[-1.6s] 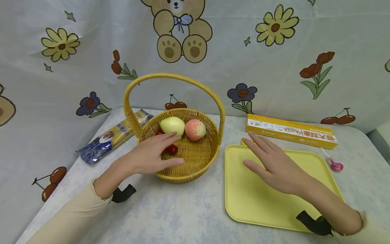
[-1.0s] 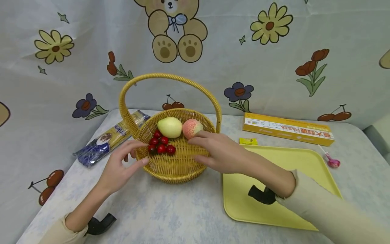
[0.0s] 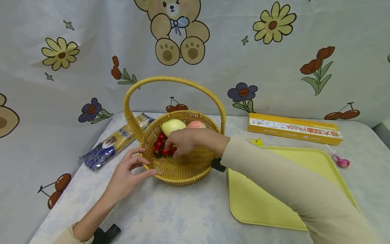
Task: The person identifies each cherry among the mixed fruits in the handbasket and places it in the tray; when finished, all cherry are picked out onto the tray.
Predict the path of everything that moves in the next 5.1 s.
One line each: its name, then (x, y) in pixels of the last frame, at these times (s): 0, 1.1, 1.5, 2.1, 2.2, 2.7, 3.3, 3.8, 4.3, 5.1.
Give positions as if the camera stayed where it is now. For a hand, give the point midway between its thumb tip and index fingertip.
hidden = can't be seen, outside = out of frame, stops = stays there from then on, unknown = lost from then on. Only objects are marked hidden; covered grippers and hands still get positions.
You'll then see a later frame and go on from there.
red cherry: (173, 152) (174, 150) (180, 150) (206, 159) (214, 160) (243, 167) stops
right hand: (171, 155) (174, 156) (176, 155) (205, 164) (213, 165) (242, 172) (246, 168) (246, 169) (244, 163) (183, 152)

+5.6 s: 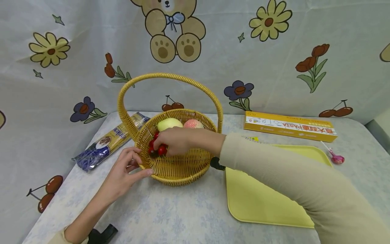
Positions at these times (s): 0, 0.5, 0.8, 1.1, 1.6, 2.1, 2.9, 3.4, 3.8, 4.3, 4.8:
red cherry: (162, 150) (163, 151) (166, 154) (166, 154) (170, 150) (195, 151) (251, 159) (255, 169) (252, 166) stops
right hand: (163, 155) (165, 156) (168, 158) (168, 158) (169, 156) (193, 155) (251, 162) (254, 169) (253, 166) (253, 163) (236, 160)

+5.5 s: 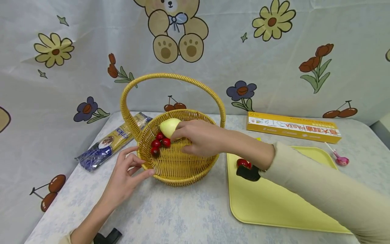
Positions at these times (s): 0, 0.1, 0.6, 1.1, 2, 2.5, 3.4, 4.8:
dark red cherry: (166, 142) (166, 142) hidden hidden (167, 146) (169, 145) (206, 148) (266, 165)
right hand: (179, 148) (172, 146) (166, 150) (166, 152) (171, 153) (167, 150) (204, 152) (265, 169)

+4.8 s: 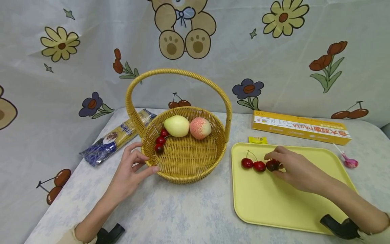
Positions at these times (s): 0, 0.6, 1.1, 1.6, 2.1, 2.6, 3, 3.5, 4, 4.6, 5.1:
red cherry: (159, 148) (159, 148) (159, 148) (159, 148) (159, 148) (159, 148) (159, 148) (160, 151) (160, 152) (169, 147) (191, 149)
right hand: (271, 169) (270, 170) (273, 165) (248, 164) (211, 153) (175, 145) (169, 149) (163, 154) (165, 157) (171, 153) (190, 155)

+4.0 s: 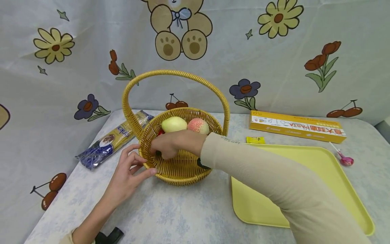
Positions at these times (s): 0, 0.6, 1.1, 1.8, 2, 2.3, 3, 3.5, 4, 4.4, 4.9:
red cherry: (158, 153) (167, 149) (190, 150) (253, 156) (269, 157) (282, 161) (285, 167) (286, 168) hidden hidden hidden
right hand: (163, 158) (169, 154) (189, 156) (252, 159) (267, 159) (282, 163) (286, 166) (288, 161) (252, 158) (212, 154) (169, 139)

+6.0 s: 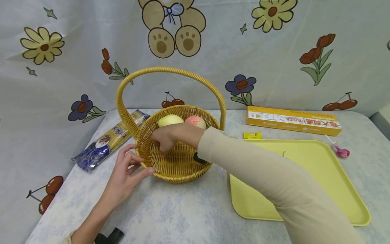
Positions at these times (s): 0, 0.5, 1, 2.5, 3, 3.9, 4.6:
red cherry: (157, 143) (158, 143) (163, 138) (254, 160) (254, 168) (252, 173) (252, 176)
right hand: (164, 149) (165, 149) (161, 142) (252, 165) (251, 174) (251, 178) (243, 165)

